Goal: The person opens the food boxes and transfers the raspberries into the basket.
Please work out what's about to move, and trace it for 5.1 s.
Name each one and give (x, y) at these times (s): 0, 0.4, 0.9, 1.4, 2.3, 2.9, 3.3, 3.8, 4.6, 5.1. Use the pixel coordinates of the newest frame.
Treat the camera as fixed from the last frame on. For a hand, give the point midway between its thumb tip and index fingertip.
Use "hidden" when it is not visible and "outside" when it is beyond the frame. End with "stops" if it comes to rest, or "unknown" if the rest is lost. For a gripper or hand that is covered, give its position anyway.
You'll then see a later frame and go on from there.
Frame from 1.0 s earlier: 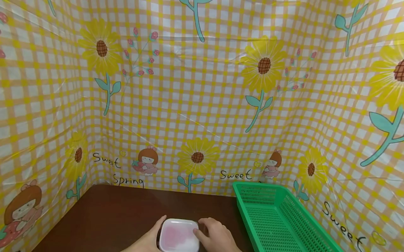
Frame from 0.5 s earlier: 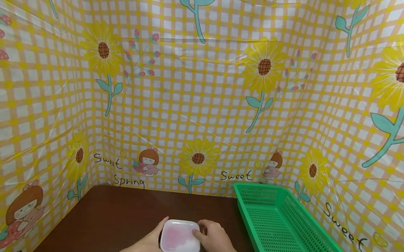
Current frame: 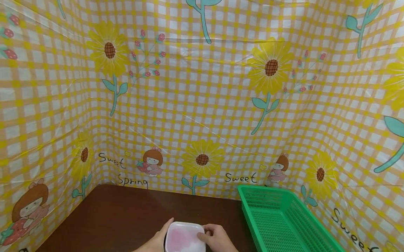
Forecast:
right hand: (209, 230) (209, 230) (209, 230) (210, 230) (210, 228) (210, 226) (210, 224) (211, 221) stops

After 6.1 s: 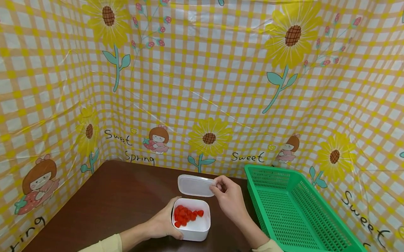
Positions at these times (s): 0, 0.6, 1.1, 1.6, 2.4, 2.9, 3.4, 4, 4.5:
translucent plastic box lid: (196, 185) (194, 187) (195, 192) stops
right hand: (222, 185) (217, 189) (219, 194) (220, 197) (217, 201) (217, 195) (211, 193) (200, 198) (194, 205)

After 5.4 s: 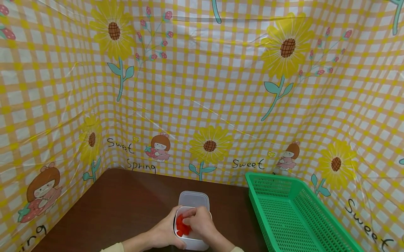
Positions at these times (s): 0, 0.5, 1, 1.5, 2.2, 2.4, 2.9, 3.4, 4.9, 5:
right hand: (194, 217) (194, 221) (193, 224) (193, 228) stops

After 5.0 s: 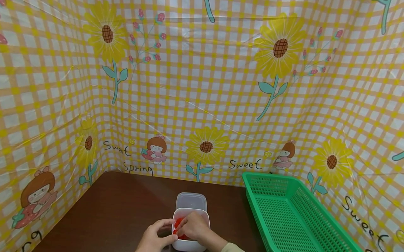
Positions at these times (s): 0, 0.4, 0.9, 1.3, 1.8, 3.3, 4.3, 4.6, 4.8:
red raspberry: hidden hidden hidden hidden (178, 227) (192, 209) (214, 192) (224, 187) (231, 185)

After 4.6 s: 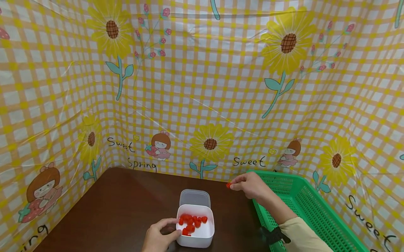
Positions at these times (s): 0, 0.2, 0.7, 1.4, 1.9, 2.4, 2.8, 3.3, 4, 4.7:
red raspberry: (229, 185) (235, 184) (254, 180) (269, 187) (274, 194) (275, 197) (267, 206) hidden hidden hidden
right hand: (240, 184) (247, 182) (264, 179) (280, 186) (285, 193) (288, 196) (288, 196) (281, 192) (261, 185) (237, 194)

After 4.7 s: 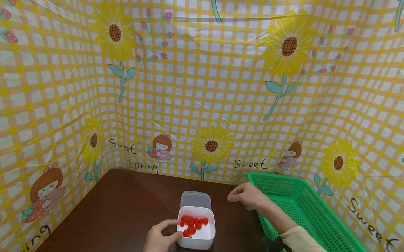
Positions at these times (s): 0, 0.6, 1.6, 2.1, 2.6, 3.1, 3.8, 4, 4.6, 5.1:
right hand: (238, 196) (221, 205) (205, 217) (200, 223) (197, 227) stops

